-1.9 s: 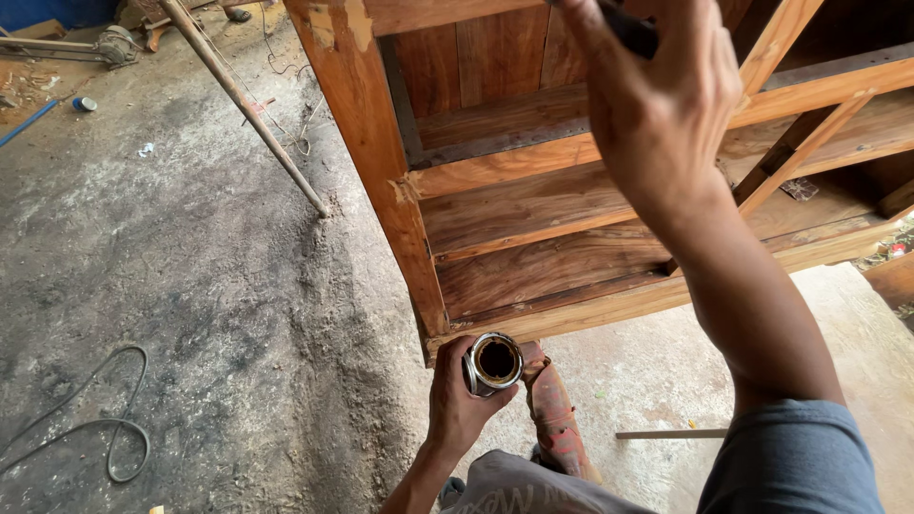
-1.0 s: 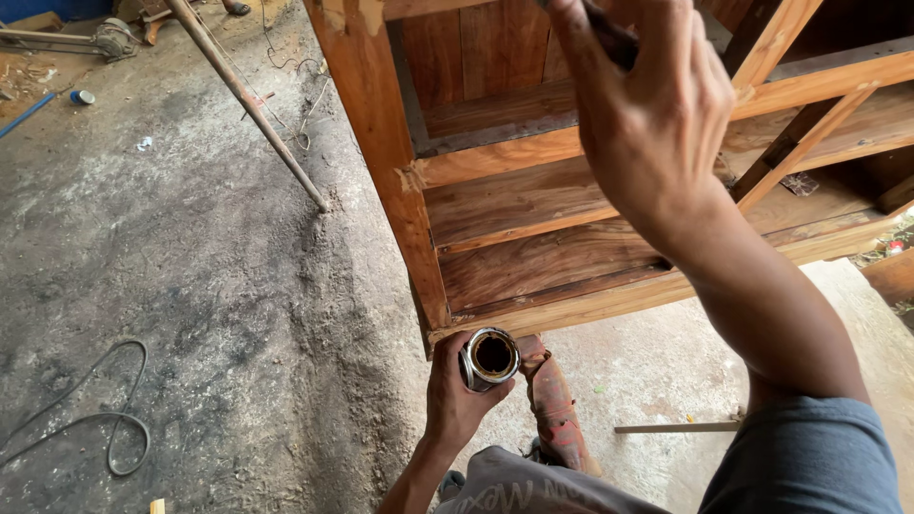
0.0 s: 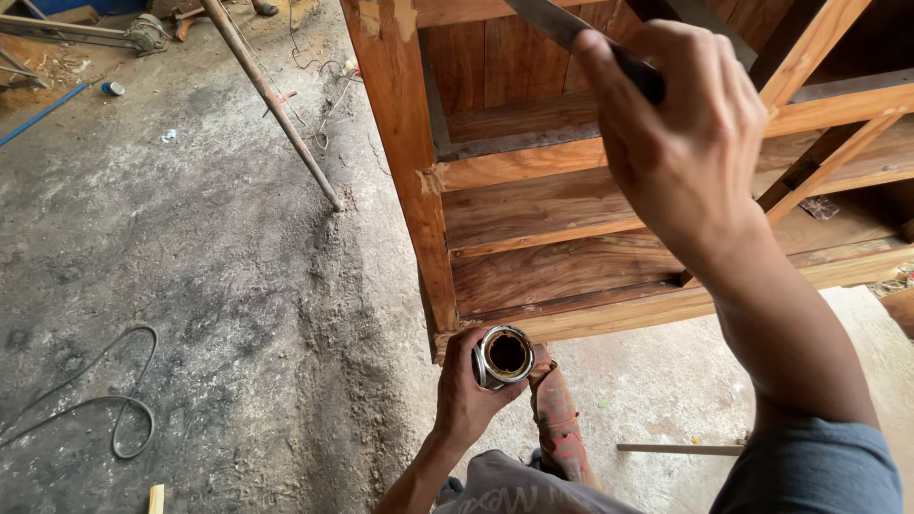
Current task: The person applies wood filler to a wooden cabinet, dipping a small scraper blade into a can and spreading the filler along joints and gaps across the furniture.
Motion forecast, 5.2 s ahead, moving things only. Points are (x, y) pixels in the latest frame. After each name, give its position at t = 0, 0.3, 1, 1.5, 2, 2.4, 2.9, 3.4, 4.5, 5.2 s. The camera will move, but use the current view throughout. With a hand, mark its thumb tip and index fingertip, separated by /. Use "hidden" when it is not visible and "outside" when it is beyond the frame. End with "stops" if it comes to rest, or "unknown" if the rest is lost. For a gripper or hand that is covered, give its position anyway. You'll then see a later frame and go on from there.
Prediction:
small open metal can of wood filler: (503, 357) (499, 355) (491, 361) (471, 360) (480, 358) (488, 357) (493, 356) (489, 358) (510, 365) (501, 372)
black-handled scraper knife: (586, 40) (646, 7) (605, 66) (628, 68) (611, 53) (736, 10) hidden hidden hidden (627, 62)
left hand: (523, 382)/(485, 328) (521, 380)/(484, 325) (512, 385)/(470, 334) (495, 381)/(454, 334) (503, 382)/(460, 332) (510, 383)/(470, 330) (515, 382)/(475, 329) (511, 383)/(470, 331) (531, 393)/(498, 338) (521, 399)/(485, 344)
right hand: (633, 64)/(591, 30) (687, 37)/outside (583, 94)/(624, 30) (594, 88)/(652, 29) (635, 62)/(611, 34) (728, 9)/outside (735, 32)/(708, 4) (777, 26)/outside (718, 29)/(694, 12) (617, 88)/(654, 26)

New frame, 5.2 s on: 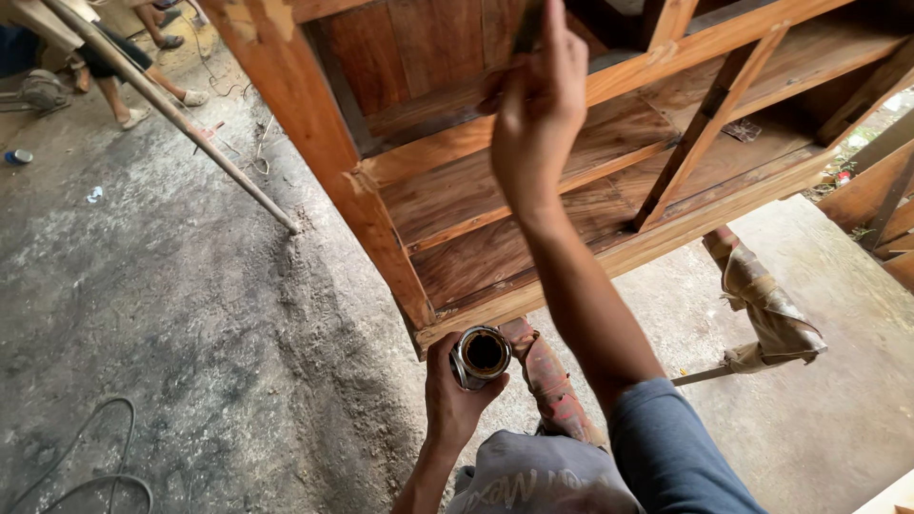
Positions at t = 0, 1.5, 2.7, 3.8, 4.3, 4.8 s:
small open metal can of wood filler: (481, 356) (521, 400) (551, 370) (549, 316) (529, 308) (514, 316)
black-handled scraper knife: (526, 36) (603, 423) (708, 420) (584, 296) (596, 303) (577, 295)
left hand: (505, 377)/(460, 333) (541, 423)/(503, 376) (576, 390)/(531, 354) (560, 338)/(533, 293) (546, 327)/(512, 289) (534, 331)/(494, 301)
right hand: (524, 62)/outside (634, 448)/(603, 424) (725, 438)/(712, 411) (595, 307)/(583, 293) (619, 297)/(611, 293) (589, 313)/(576, 295)

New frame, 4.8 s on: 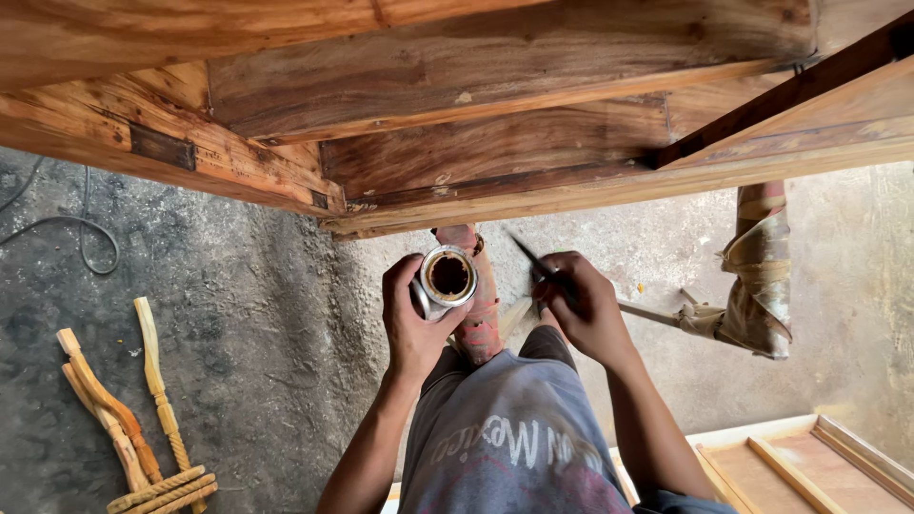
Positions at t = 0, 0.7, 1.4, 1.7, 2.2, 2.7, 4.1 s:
small open metal can of wood filler: (446, 280) (417, 319) stops
black-handled scraper knife: (541, 267) (535, 148) (555, 142) (528, 143) (530, 139) (527, 139) (523, 122)
left hand: (467, 301)/(421, 259) (443, 336)/(393, 298) stops
right hand: (548, 294)/(539, 267) (539, 171)/(539, 144) (548, 153)/(552, 137) (529, 161)/(529, 135) (525, 157)/(524, 133) (520, 159)/(521, 134) (524, 154)/(519, 120)

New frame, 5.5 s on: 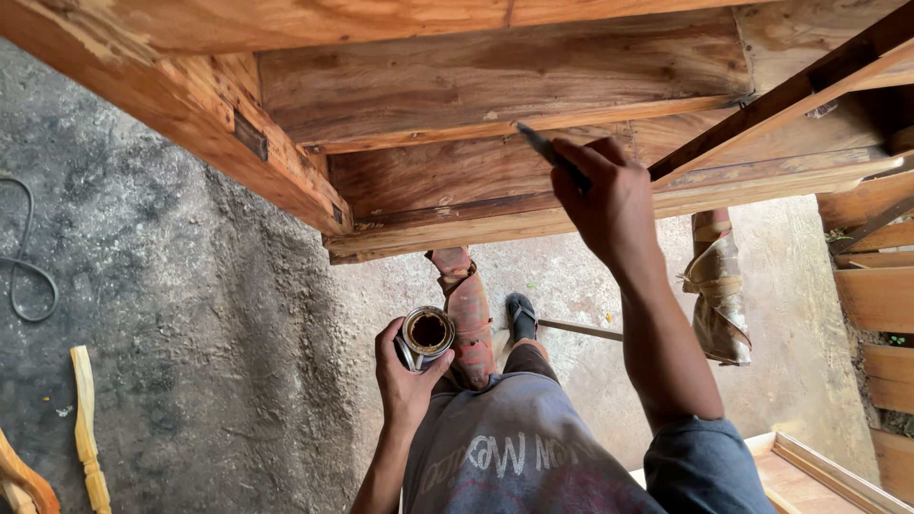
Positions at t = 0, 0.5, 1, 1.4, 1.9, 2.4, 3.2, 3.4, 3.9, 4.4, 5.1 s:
small open metal can of wood filler: (426, 336) (405, 342) (462, 332) (468, 331) (453, 332) (453, 337) (499, 331) (499, 331) (504, 330) (503, 330) (494, 330)
black-handled scraper knife: (557, 158) (591, 205) (610, 211) (606, 199) (625, 127) (574, 208) (649, 181) (657, 173) (670, 144) (659, 140) (675, 131)
left hand: (449, 353)/(402, 320) (434, 354)/(383, 324) (483, 355)/(440, 308) (491, 351)/(451, 307) (480, 351)/(437, 311) (479, 359)/(437, 316) (520, 357)/(486, 306) (519, 357)/(484, 306) (523, 357)/(492, 305) (523, 357)/(489, 304) (517, 353)/(478, 305)
right hand: (559, 169)/(558, 137) (582, 215)/(594, 200) (608, 224)/(615, 205) (609, 209)/(612, 189) (633, 134)/(631, 100) (573, 222)/(574, 205) (645, 196)/(656, 175) (647, 190)/(664, 167) (652, 166)/(679, 144) (640, 154)/(679, 132) (646, 155)/(679, 130)

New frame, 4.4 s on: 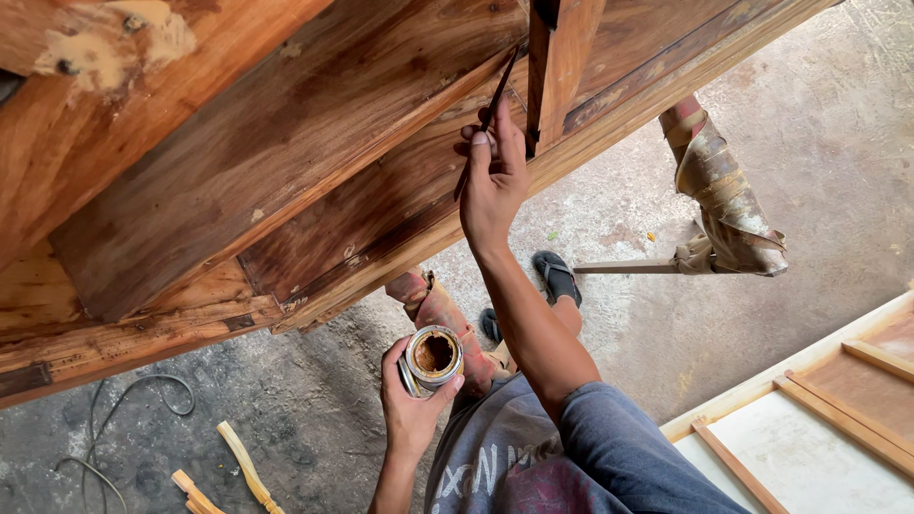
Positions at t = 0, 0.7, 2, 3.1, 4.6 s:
small open metal can of wood filler: (431, 358) (420, 363) (388, 362) (390, 357) (382, 369)
black-handled scraper knife: (488, 114) (507, 92) (395, 163) (386, 158) (380, 263)
left hand: (459, 378)/(410, 338) (449, 378)/(398, 343) (418, 375)/(365, 348) (418, 371)/(366, 341) (411, 377)/(360, 358)
right hand: (479, 137)/(502, 98) (493, 130)/(510, 90) (411, 180)/(387, 158) (397, 187)/(371, 169) (389, 269)/(378, 256)

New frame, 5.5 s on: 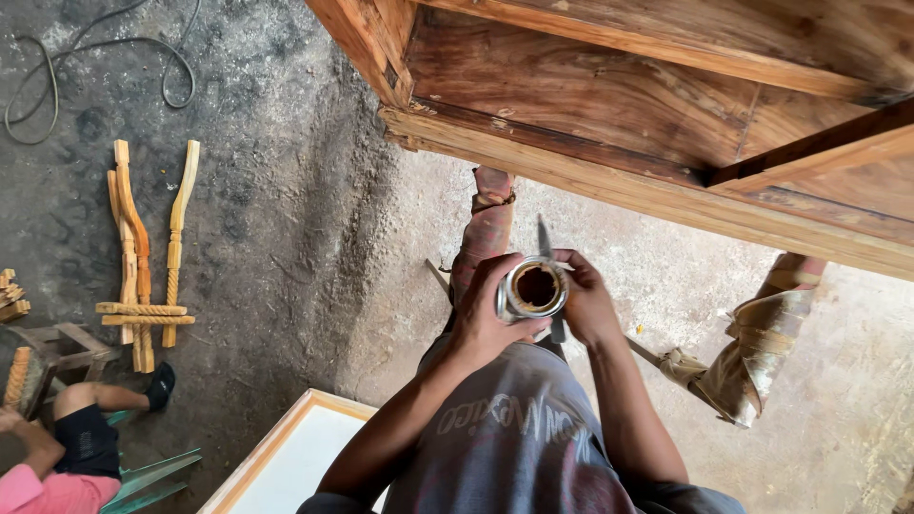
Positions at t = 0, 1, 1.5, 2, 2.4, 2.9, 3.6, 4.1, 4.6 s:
small open metal can of wood filler: (533, 290) (383, 344) (397, 292) (387, 239) (378, 220) (355, 225) (345, 237) (347, 242) (348, 244)
black-handled scraper knife: (547, 253) (420, 291) (432, 251) (457, 210) (454, 216) (330, 73) (343, 55) (354, 48) (354, 40)
left hand: (546, 321)/(515, 255) (400, 371)/(373, 306) (420, 318)/(383, 258) (413, 266)/(377, 213) (405, 245)/(366, 191) (379, 249)/(338, 201) (372, 256)/(333, 212) (372, 261)/(331, 220) (373, 264)/(331, 222)
right hand: (552, 266)/(548, 259) (425, 311)/(427, 298) (435, 261)/(432, 254) (458, 212)/(453, 203) (457, 217)/(451, 210) (344, 93)/(337, 76) (345, 90)/(344, 50) (355, 89)/(351, 49) (354, 81)/(351, 43)

